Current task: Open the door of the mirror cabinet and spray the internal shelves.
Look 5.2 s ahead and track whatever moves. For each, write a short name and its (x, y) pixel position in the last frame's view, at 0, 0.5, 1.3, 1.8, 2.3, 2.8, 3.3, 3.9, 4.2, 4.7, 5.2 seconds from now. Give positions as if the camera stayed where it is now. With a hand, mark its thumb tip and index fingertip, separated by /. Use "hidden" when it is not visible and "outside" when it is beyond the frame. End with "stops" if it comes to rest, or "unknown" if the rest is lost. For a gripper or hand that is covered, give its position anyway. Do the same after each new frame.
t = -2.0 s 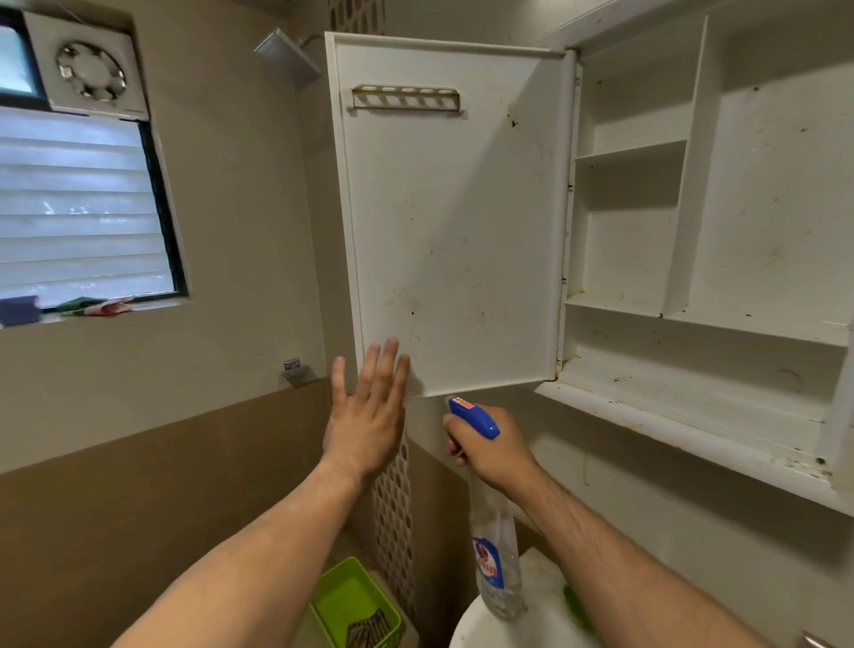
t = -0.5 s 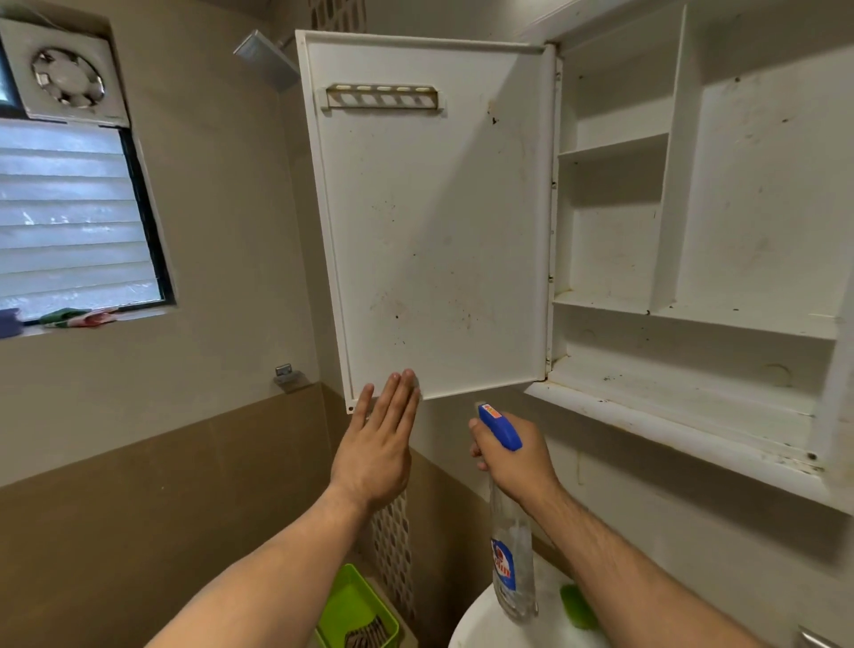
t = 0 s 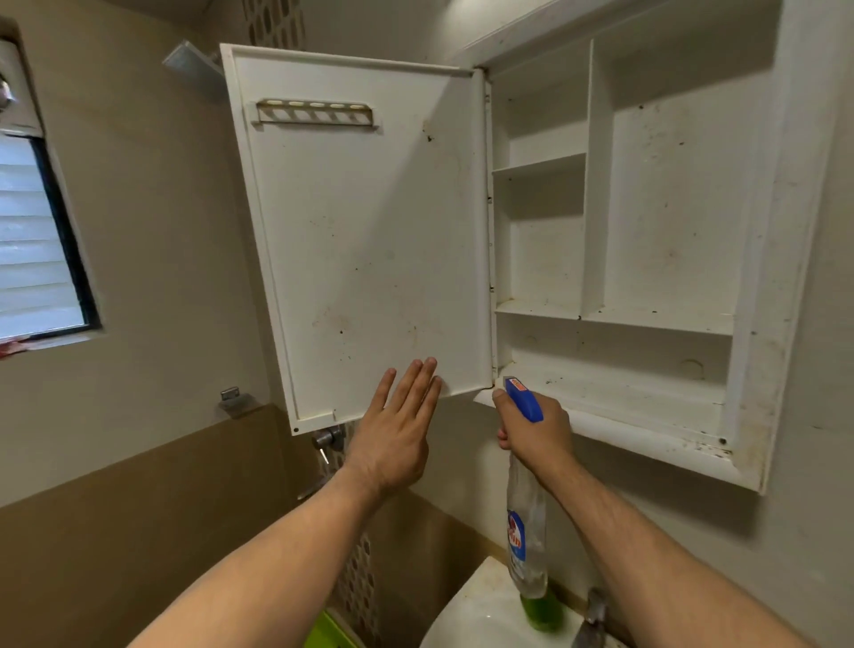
white mirrored cabinet door: (374, 238) (374, 238) (374, 238) (374, 238) (374, 238) (359, 236) (506, 216) (577, 273) (559, 288) stops
clear spray bottle with blue nozzle: (526, 497) (596, 552) (674, 633) (562, 573) (463, 552) (447, 582) outside (561, 539) (473, 476) (409, 478) (364, 513)
left hand: (419, 427)/(434, 371) (499, 464)/(519, 403) (512, 471)/(538, 412) (433, 427)/(439, 361) (336, 343)/(323, 274) (295, 354)/(272, 291) (590, 414)/(570, 301) (571, 379)/(586, 318) (489, 367)/(514, 339) (437, 405)/(454, 378) (395, 493)/(419, 462)
right hand: (497, 391)/(500, 415) (579, 432)/(578, 457) (695, 484)/(689, 508) (582, 433)/(576, 459) (477, 425)/(479, 438) (462, 444)/(465, 460) (553, 547)/(551, 562) (569, 432)/(580, 459) (501, 391)/(492, 406) (430, 404)/(437, 417) (386, 462)/(389, 470)

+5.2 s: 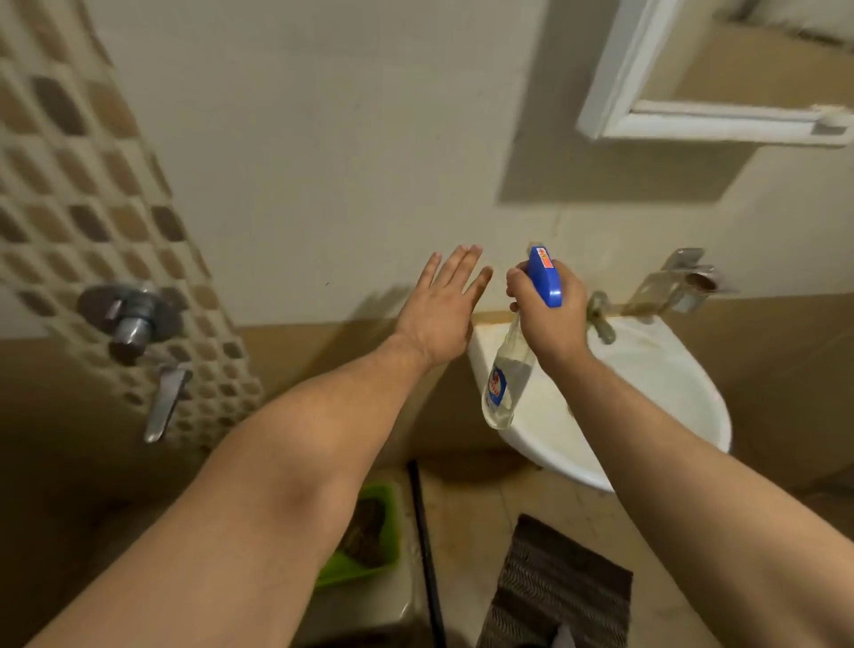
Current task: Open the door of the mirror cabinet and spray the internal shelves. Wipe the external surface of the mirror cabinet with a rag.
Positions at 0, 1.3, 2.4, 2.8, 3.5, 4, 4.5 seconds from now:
clear spray bottle with blue nozzle: (515, 350) (288, 504) (297, 515) (297, 515) hidden hidden hidden
brown checked rag: (364, 530) (364, 530) (359, 520) (358, 529) (588, 263) outside hidden
left hand: (465, 316)/(483, 263) (274, 563)/(270, 516) (282, 588)/(282, 585) (330, 553)/(326, 546) (581, 248)/(596, 252) outside outside
right hand: (513, 275)/(513, 283) (268, 518)/(283, 492) (362, 558)/(359, 538) (368, 514)/(369, 510) (563, 293)/(576, 264) outside unknown

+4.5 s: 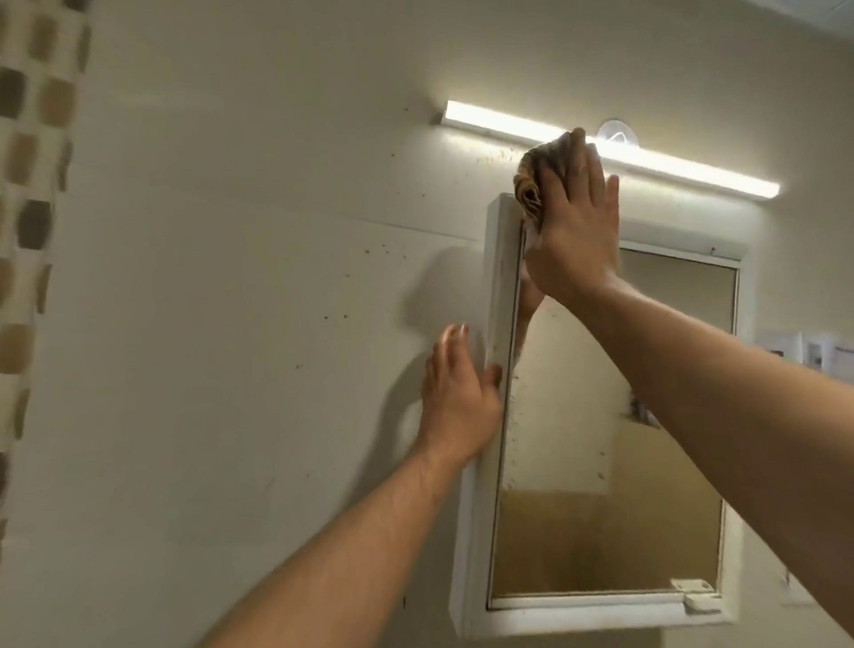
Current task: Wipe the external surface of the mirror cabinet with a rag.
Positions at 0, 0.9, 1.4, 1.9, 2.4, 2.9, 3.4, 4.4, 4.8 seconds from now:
brown checked rag: (547, 174) (492, 288) (479, 398) (461, 567) outside (511, 600) (545, 610) (614, 610) (639, 614)
left hand: (495, 362)/(461, 320) (450, 365)/(443, 349) (464, 393)/(475, 385) (452, 432)/(442, 416) (463, 473)/(449, 452) (467, 520)/(441, 490) (473, 530)/(435, 489) (486, 545)/(470, 535) (489, 542)/(472, 530)
right hand: (541, 224)/(548, 154) (485, 312)/(475, 263) (484, 433)/(469, 381) (462, 592)/(442, 533) outside outside/(483, 645) outside/(524, 609) (629, 603)/(631, 606) (662, 617)/(659, 618)

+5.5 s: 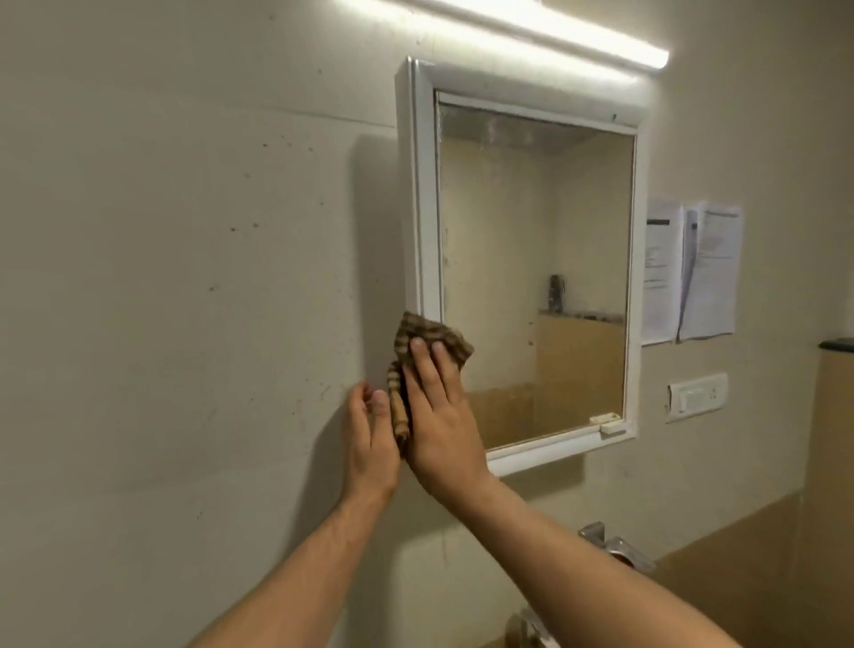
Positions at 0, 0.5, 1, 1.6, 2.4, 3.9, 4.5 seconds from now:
brown checked rag: (424, 358) (416, 135) (557, 111) (548, 131) (621, 151) (455, 107) (517, 161)
left hand: (377, 394)/(364, 380) (405, 217)/(386, 190) (447, 133)/(390, 120) (450, 138)/(423, 69) (445, 133)/(421, 70) (402, 126)/(366, 108) (419, 150)/(391, 142)
right hand: (398, 405)/(407, 361) (402, 163)/(401, 103) (537, 118)/(568, 73) (536, 144)/(557, 90) (602, 146)/(619, 128) (426, 133)/(441, 89) (493, 193)/(501, 133)

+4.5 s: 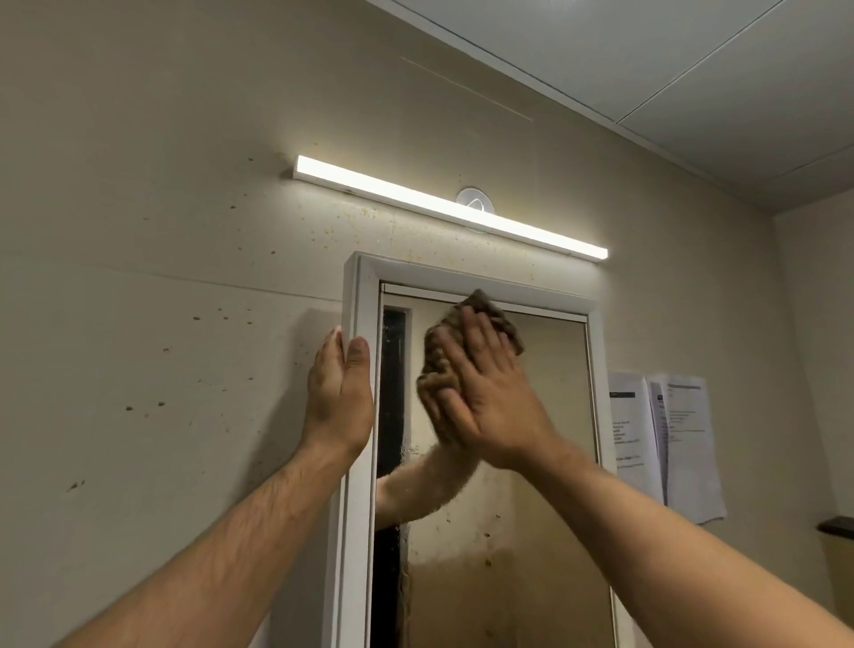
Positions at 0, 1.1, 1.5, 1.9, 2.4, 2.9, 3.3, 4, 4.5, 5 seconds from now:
brown checked rag: (467, 350) (499, 445) (535, 450) (514, 518) (559, 494) (553, 385) (403, 301) (393, 320) (472, 334) (428, 310)
left hand: (358, 339)/(336, 321) (496, 407)/(483, 392) (526, 422)/(523, 415) (546, 391)/(503, 404) (561, 386)/(525, 412) (482, 362)/(461, 374) (316, 362)/(304, 368) (338, 358)/(344, 359) (340, 350)/(347, 360) (345, 358)/(354, 372)
right hand: (442, 380)/(451, 321) (529, 399)/(526, 422) (531, 440)/(530, 424) (514, 471)/(527, 446) (593, 444)/(603, 427) (485, 403)/(490, 384) (370, 324)/(371, 306) (377, 363)/(371, 305) (451, 356)/(452, 312) (388, 328)/(402, 285)

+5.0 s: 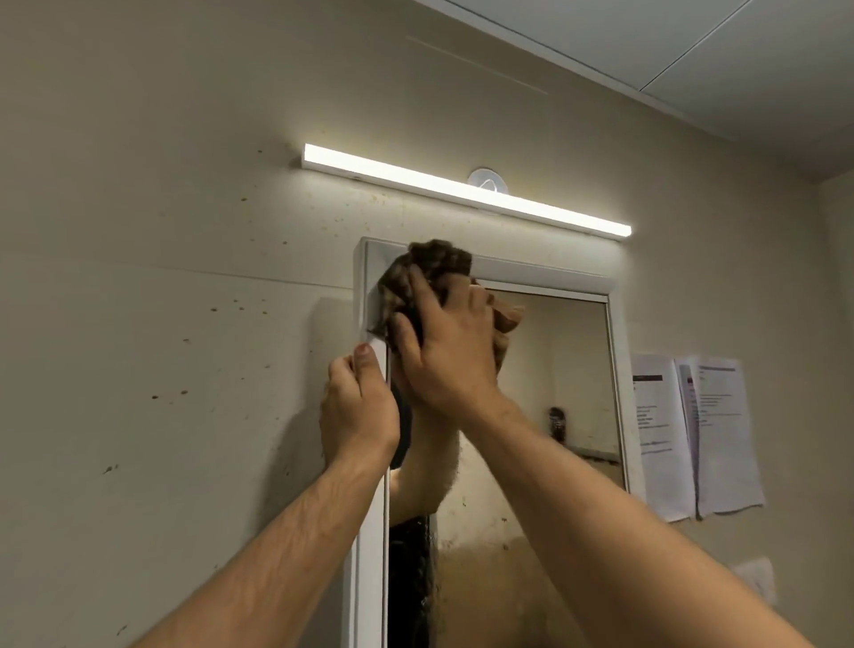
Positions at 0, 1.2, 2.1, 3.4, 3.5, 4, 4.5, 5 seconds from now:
brown checked rag: (438, 294) (443, 347) (501, 420) (423, 464) (427, 543) (413, 469) (447, 352) (557, 323)
left hand: (356, 345)/(366, 358) (367, 352)/(369, 382) (352, 394)/(350, 380) (344, 424)/(361, 419) (341, 433)/(353, 420) (337, 451)/(368, 445) (367, 413)/(352, 406) (451, 383)/(408, 340)
right hand: (397, 314)/(411, 269) (420, 387)/(408, 330) (461, 426)/(491, 380) (389, 512)/(378, 444) (424, 584)/(391, 527) (401, 510)/(382, 443) (431, 374)/(432, 313) (543, 327)/(555, 280)

